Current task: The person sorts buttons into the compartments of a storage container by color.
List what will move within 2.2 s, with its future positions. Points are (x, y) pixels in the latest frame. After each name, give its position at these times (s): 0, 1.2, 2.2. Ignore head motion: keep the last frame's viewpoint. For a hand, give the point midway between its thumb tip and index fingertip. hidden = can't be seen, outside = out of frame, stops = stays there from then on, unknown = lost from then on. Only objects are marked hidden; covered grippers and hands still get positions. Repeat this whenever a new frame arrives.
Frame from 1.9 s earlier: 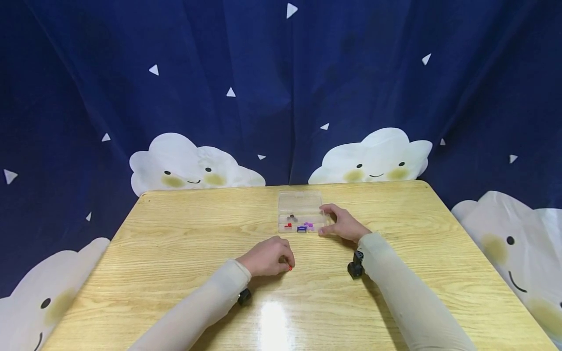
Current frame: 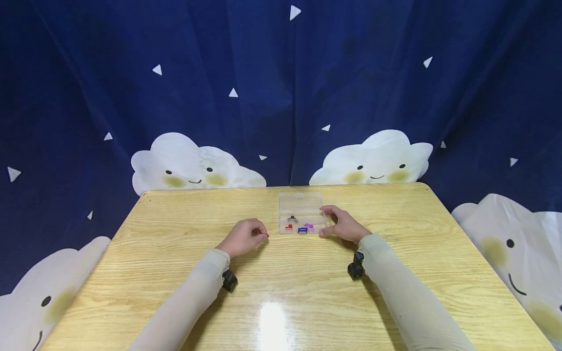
small red button: (267, 236) (276, 219) (287, 218)
left hand: (269, 236) (276, 221) (287, 220)

